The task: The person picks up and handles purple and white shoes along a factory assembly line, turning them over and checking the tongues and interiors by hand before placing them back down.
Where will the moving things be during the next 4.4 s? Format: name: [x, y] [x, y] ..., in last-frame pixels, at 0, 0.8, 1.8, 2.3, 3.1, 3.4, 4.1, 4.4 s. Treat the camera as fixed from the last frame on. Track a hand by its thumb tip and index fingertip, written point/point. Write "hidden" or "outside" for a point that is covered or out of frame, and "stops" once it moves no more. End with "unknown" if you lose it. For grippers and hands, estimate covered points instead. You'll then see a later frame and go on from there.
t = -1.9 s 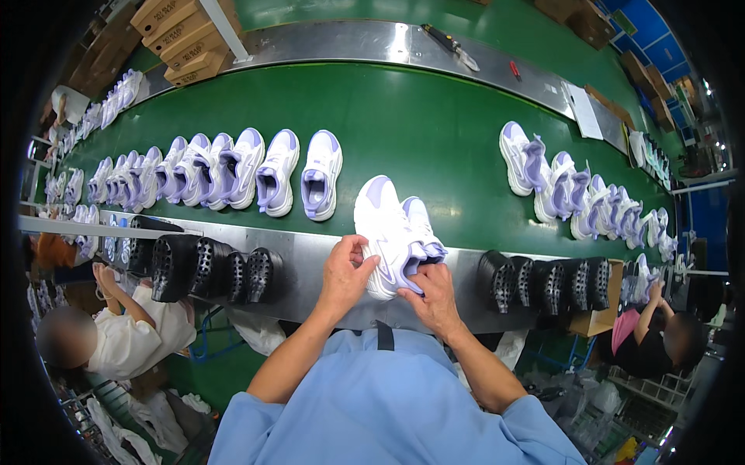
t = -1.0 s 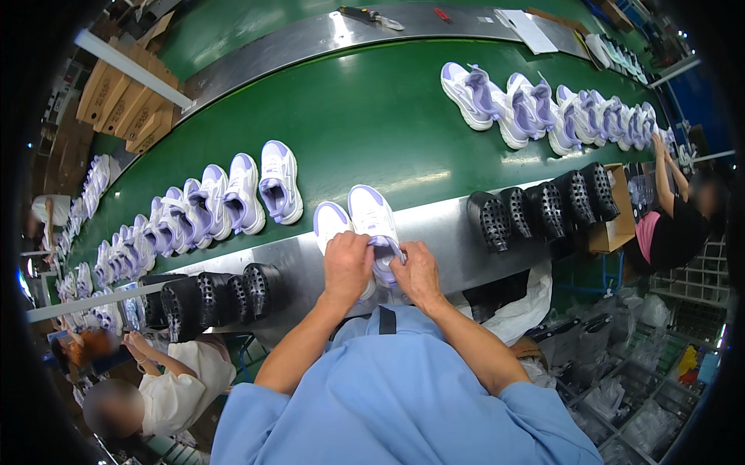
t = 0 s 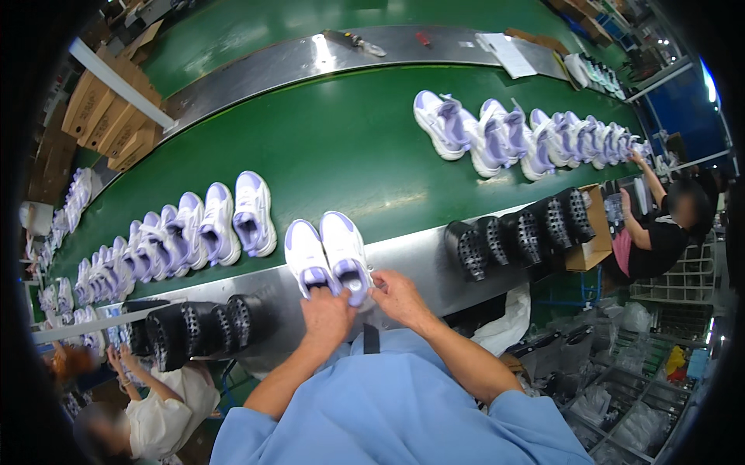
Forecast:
white and purple sneaker: [307, 258] [267, 200] stops
white and purple sneaker: [346, 256] [299, 197] stops
white and purple sneaker: [438, 124] [428, 129] [359, 289] [359, 289] [359, 289] [359, 289] [359, 289] [355, 284]
white and purple sneaker: [462, 126] [456, 124] [386, 261] [398, 269] [405, 271] [411, 273] [420, 253] [405, 263]
black perforated shoe insert: hidden hidden hidden hidden [416, 290] [425, 291] [420, 264] [410, 271]
left hand: [355, 309]/[345, 294] [316, 339]/[310, 328] [383, 253]/[371, 249] [389, 255]/[375, 261] [406, 256]/[391, 259] [413, 264]/[399, 266] [412, 289]/[397, 263] [362, 304]/[346, 288]
right hand: [369, 289]/[374, 280] [457, 142]/[462, 142] [402, 279]/[409, 270] [496, 268]/[510, 260] [426, 305]/[440, 307] [434, 300]/[445, 307] [424, 266]/[435, 259] [417, 274]/[426, 264]

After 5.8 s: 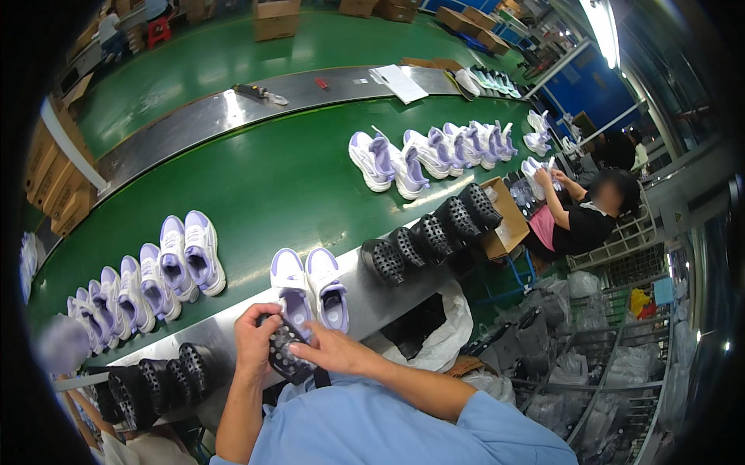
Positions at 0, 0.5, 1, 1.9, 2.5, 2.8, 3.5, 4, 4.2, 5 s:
white and purple sneaker: [293, 291] [287, 290] [279, 296] [289, 300] [290, 298] [291, 301] [224, 240] stops
white and purple sneaker: [328, 288] [328, 288] [328, 288] [328, 288] [328, 288] [344, 284] [254, 227] stops
white and purple sneaker: [370, 160] [370, 160] [370, 160] [370, 160] [370, 160] [370, 160] [370, 160] [345, 164] [307, 207] [292, 314]
white and purple sneaker: [404, 166] [404, 166] [404, 166] [404, 166] [404, 166] [404, 166] [404, 166] [374, 160] [338, 195] [320, 274]
black perforated shoe insert: [290, 352] [318, 329] hidden hidden hidden hidden hidden hidden hidden hidden
left hand: [276, 320]/[275, 309] [282, 301]/[273, 291] [284, 307]/[285, 299] [279, 320]/[270, 308] [291, 323]/[292, 311] [307, 353]/[310, 330] [258, 282]/[252, 254] [287, 336]/[281, 320] [293, 297]/[270, 265] [307, 293]/[297, 275]
right hand: [289, 353]/[297, 342] [326, 341]/[348, 334] [305, 317]/[305, 311] [293, 313]/[285, 305] [313, 299]/[316, 286] [361, 311]/[371, 294] [398, 199]/[399, 180] [360, 179]/[367, 178] [335, 224]/[342, 222] [444, 249]/[461, 248]

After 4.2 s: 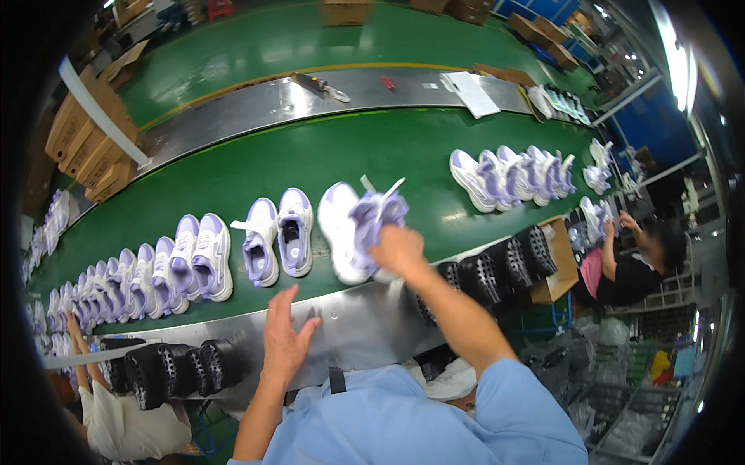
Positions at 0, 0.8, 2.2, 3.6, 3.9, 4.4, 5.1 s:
white and purple sneaker: [346, 232] [313, 336] [309, 322] [338, 309] [338, 309] [338, 309] [330, 317]
white and purple sneaker: [382, 230] [342, 312] [370, 301] [375, 314] stops
black perforated shoe insert: hidden [488, 276] [378, 308] hidden hidden hidden hidden
black perforated shoe insert: hidden hidden hidden [335, 371] [356, 374] [360, 372] hidden
left hand: [315, 324]/[296, 289] [332, 318]/[325, 298] [344, 348]/[326, 323] [324, 358]/[311, 332] [340, 345]/[343, 323] [344, 331]/[340, 324] [341, 318]/[341, 314]
right hand: [377, 249]/[386, 247] [488, 297]/[506, 297] [379, 312]/[390, 304] [331, 365]/[321, 352] [367, 359]/[346, 348] [366, 380]/[387, 367] [354, 337]/[355, 330]

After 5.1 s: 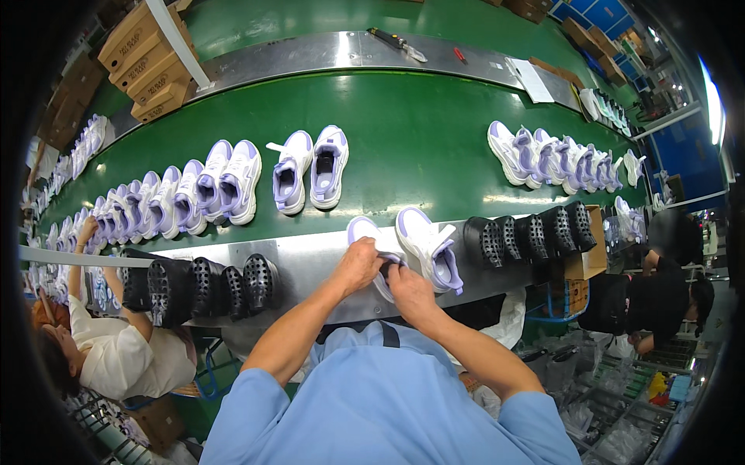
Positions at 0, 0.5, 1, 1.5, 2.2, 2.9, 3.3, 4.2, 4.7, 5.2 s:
white and purple sneaker: [372, 253] [382, 255] [379, 262] [379, 254] [359, 284] [361, 293] [349, 267] [361, 256] stops
white and purple sneaker: [428, 248] [428, 248] [428, 248] [428, 248] [428, 248] [428, 248] [427, 240] [426, 233] stops
left hand: [382, 257]/[382, 253] [372, 284]/[367, 253] [364, 281]/[363, 263] [371, 298]/[380, 287] [332, 294]/[342, 260] [332, 290]/[353, 264] [331, 300]/[326, 283] [415, 264]/[411, 252] [416, 270]/[420, 262] [416, 273]/[419, 266]
right hand: [392, 280]/[394, 271] [389, 268]/[386, 244] [383, 261]/[378, 256] [385, 258]/[381, 259] [379, 289]/[383, 292] [357, 288]/[367, 287] [432, 266]/[440, 261] [424, 263]/[429, 244] [419, 265]/[426, 266] [415, 267]/[424, 268]

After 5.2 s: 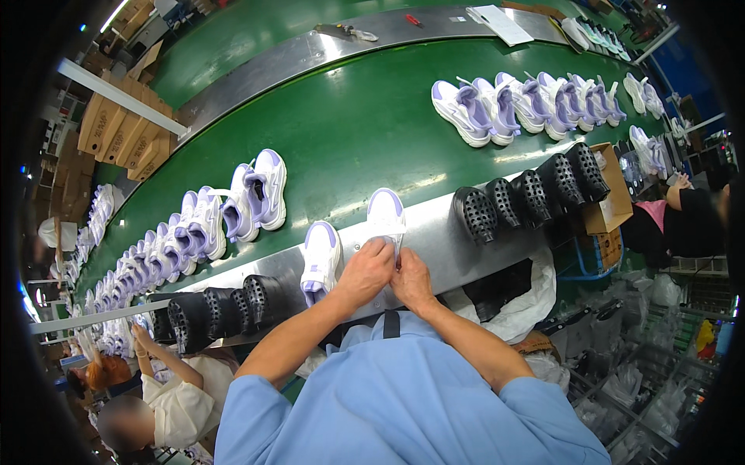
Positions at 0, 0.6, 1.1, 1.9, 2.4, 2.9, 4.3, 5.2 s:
white and purple sneaker: [320, 262] [320, 262] [320, 262] [320, 262] [320, 262] [342, 259] [298, 188] [298, 188]
white and purple sneaker: [385, 229] [381, 242] [387, 242] [382, 234] [390, 233] [378, 241] [323, 162] [323, 162]
white and purple sneaker: [461, 113] [461, 113] [461, 113] [461, 113] [461, 113] [461, 113] [457, 113] [377, 246]
white and purple sneaker: [491, 110] [491, 110] [491, 110] [491, 110] [491, 110] [491, 110] [485, 108] [410, 228]
left hand: [386, 271]/[388, 262] [375, 262]/[366, 270] [378, 262]/[370, 274] [386, 265]/[380, 271] [401, 287]/[390, 274] [358, 311]/[360, 291] [361, 299]/[355, 292] [396, 239]/[390, 221]
right hand: [390, 263]/[400, 262] [398, 240]/[398, 250] [383, 244]/[386, 248] [398, 261]/[407, 266] [398, 260]/[400, 251] [390, 267]/[394, 255] [470, 143]/[475, 131] [554, 212]/[571, 211]

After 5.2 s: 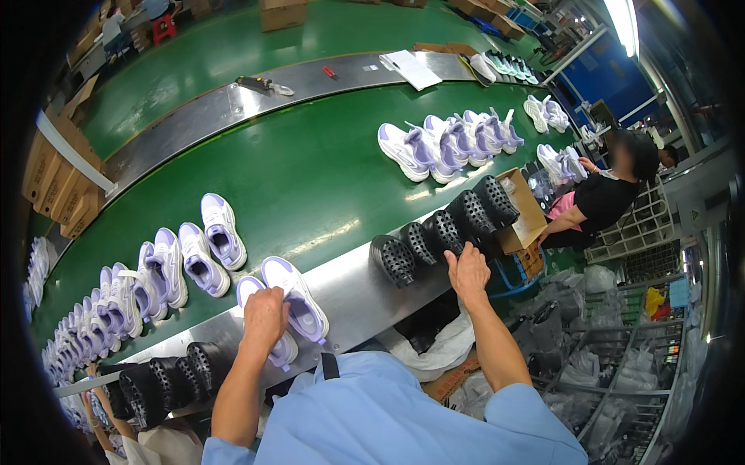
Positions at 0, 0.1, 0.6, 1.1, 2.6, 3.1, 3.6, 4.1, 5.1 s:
white and purple sneaker: [265, 322] [265, 322] [265, 322] [265, 322] [265, 322] [267, 323] [243, 332] stops
white and purple sneaker: [296, 299] [295, 298] [305, 300] [319, 292] [287, 308] [275, 311] stops
black perforated shoe insert: [448, 234] [452, 230] [329, 316] [318, 301] hidden hidden hidden hidden hidden
black perforated shoe insert: hidden hidden hidden hidden [163, 390] [156, 382] [236, 344] [249, 342] [288, 315]
left hand: [288, 309]/[279, 291] [287, 302]/[279, 299] [307, 302]/[304, 298] [317, 311]/[297, 275] [177, 411]/[166, 409] [175, 404]/[160, 407] [258, 375]/[237, 369] [235, 347]/[246, 341] [268, 361]/[255, 347]
right hand: [447, 254]/[467, 248] [452, 251]/[469, 246] [342, 329]/[359, 330] [330, 309]/[337, 297] [318, 333]/[327, 327] [299, 344]/[307, 338] [251, 350]/[253, 341] [271, 368]/[270, 336] [309, 330]/[308, 314]

